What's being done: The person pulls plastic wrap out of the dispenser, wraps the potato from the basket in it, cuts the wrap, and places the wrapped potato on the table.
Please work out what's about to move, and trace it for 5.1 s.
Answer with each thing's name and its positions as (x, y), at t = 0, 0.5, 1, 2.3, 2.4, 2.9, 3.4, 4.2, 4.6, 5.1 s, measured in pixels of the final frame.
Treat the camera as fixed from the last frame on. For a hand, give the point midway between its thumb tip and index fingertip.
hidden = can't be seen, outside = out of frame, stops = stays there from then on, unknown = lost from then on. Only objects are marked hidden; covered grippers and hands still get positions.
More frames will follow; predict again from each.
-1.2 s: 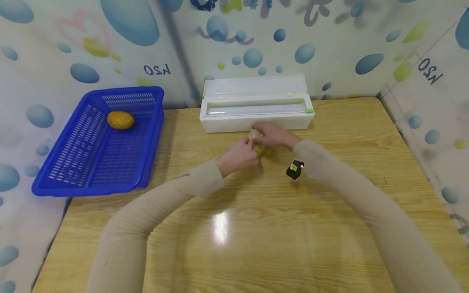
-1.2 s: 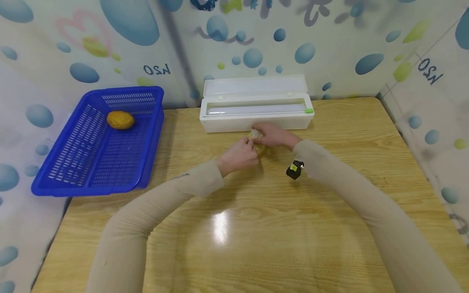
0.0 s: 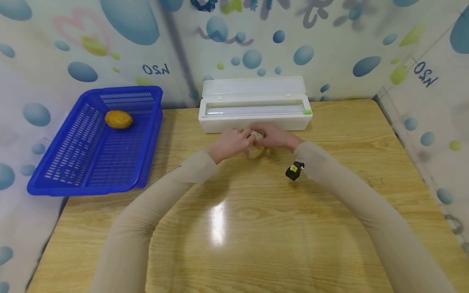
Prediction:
right hand: (246, 136) (244, 133) (245, 134) (245, 138) (245, 137) (245, 136) (245, 138) (256, 141) stops

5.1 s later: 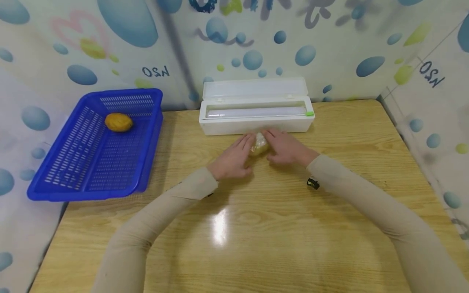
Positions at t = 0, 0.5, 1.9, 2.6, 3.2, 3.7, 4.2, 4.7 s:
pale potato in plastic wrap: (259, 146) (257, 146) (257, 144) (256, 146) (257, 152) (258, 160) stops
left hand: (249, 152) (252, 142) (253, 138) (256, 145) (254, 141) (251, 143) (252, 160) (252, 161)

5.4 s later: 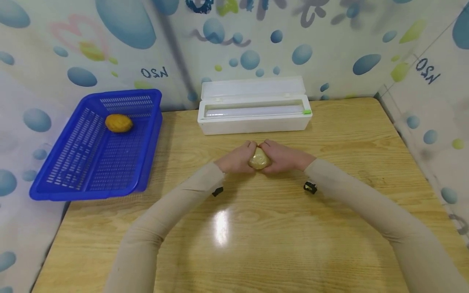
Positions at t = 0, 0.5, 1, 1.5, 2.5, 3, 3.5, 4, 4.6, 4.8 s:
pale potato in plastic wrap: (259, 159) (260, 158) (258, 158) (293, 143) (340, 120) (348, 120) stops
left hand: (252, 160) (256, 161) (254, 157) (238, 154) (230, 158) (225, 155) (213, 119) (216, 120) (215, 114) (214, 111)
right hand: (256, 160) (257, 160) (255, 156) (291, 144) (331, 117) (340, 116) (317, 106) (290, 115) (289, 111) (289, 109)

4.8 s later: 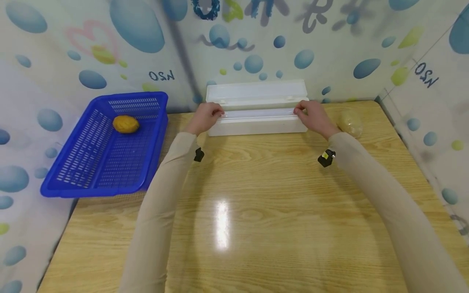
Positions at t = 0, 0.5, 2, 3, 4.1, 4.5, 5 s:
clear plastic wrap sheet: (259, 114) (258, 110) (256, 91) (257, 73) (256, 88) (257, 116) (262, 146)
left hand: (219, 113) (218, 108) (205, 69) (191, 30) (180, 72) (176, 114) (193, 171)
right hand: (291, 111) (291, 108) (298, 64) (314, 20) (329, 57) (329, 101) (333, 152)

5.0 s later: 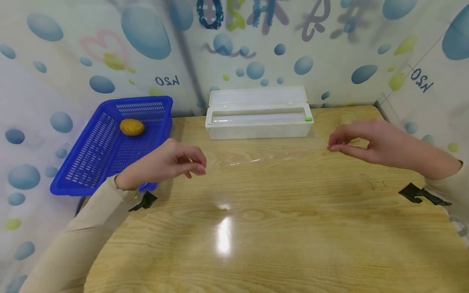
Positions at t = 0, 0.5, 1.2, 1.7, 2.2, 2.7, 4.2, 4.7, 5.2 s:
clear plastic wrap sheet: (263, 146) (264, 165) (261, 168) stops
left hand: (198, 170) (210, 200) (210, 209) (213, 211) (208, 211) (190, 195) (128, 118) (137, 127) (138, 126)
right hand: (330, 152) (314, 193) (306, 201) (307, 202) (307, 200) (306, 201) (303, 202) stops

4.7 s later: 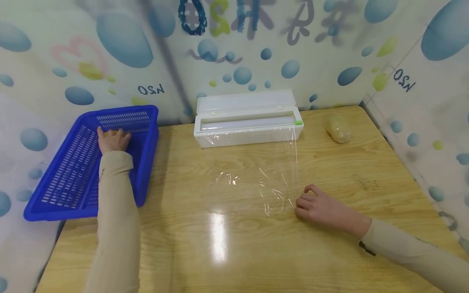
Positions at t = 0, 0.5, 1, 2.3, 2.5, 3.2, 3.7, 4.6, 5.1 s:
orange-yellow potato: (114, 138) (113, 136) (111, 136) (153, 132) (183, 142) (241, 170) (257, 174) (257, 173) (253, 175)
left hand: (121, 138) (122, 137) (119, 137) (155, 130) (185, 141) (246, 172) (265, 174) (262, 168) (229, 191)
right hand: (297, 209) (295, 208) (294, 208) (300, 201) (301, 200) stops

